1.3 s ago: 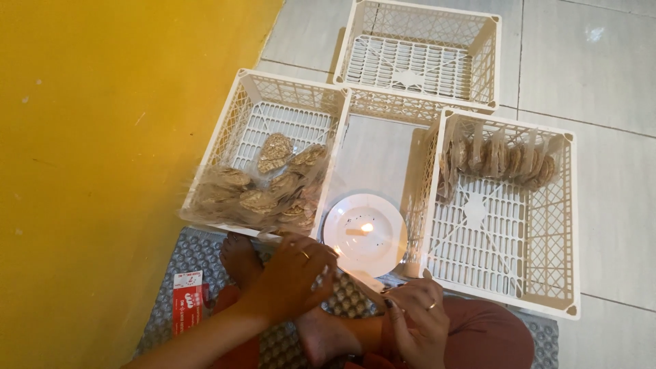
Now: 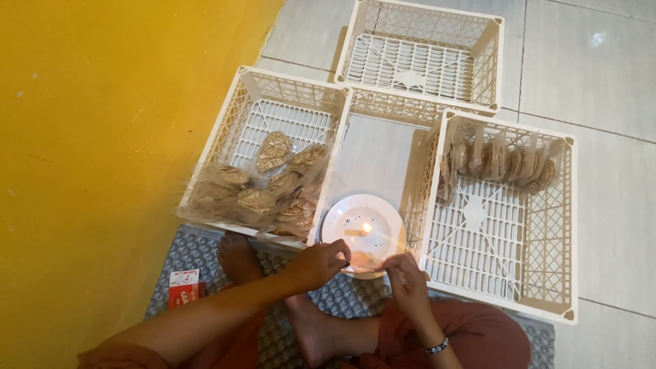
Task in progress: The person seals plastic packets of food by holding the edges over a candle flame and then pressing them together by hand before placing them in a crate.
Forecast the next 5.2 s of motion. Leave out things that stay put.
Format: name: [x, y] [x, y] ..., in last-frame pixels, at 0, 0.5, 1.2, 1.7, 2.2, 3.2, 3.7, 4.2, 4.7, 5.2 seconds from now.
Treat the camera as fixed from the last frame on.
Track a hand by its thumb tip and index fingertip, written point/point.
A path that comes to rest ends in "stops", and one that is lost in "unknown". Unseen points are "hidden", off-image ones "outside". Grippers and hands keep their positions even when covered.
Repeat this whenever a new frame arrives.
clear plastic food packet: [365, 265] [363, 263] [361, 258] [359, 257] [358, 261] [362, 267] [360, 265] [364, 264] [369, 268] [367, 285]
left hand: [343, 264]/[345, 261] [343, 270]/[347, 262] [342, 258]/[345, 253] [341, 258]/[340, 253] [338, 259]/[339, 252] [355, 264]/[353, 264] [350, 263]/[349, 261] [354, 265]/[354, 260] [359, 267]/[357, 265] [360, 282]/[354, 277]
right hand: [386, 269]/[383, 270] [375, 275]/[375, 261] [377, 265]/[377, 260] [376, 267]/[376, 264] [375, 265]/[375, 260] [369, 268]/[370, 265] [378, 261]/[369, 256] [376, 262]/[373, 264] [379, 267]/[376, 266] [389, 288]/[386, 267]

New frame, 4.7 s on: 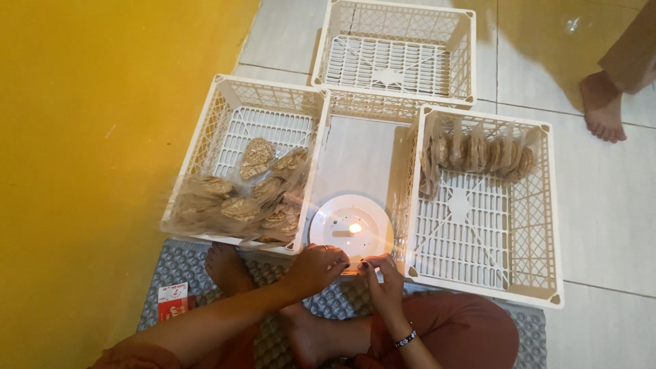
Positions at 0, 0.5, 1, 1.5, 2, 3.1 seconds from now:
clear plastic food packet: [355, 266] [351, 285] [341, 298] [356, 302] [351, 298] [356, 308]
left hand: [345, 266]/[343, 265] [343, 283]/[337, 278] [335, 298]/[336, 290] [341, 307]/[341, 298] [336, 300]/[334, 294] [346, 301]/[347, 296]
right hand: [365, 265]/[362, 264] [373, 287]/[369, 265] [353, 298]/[350, 289] [371, 303]/[369, 296] [425, 289]/[421, 286] [364, 316]/[366, 314]

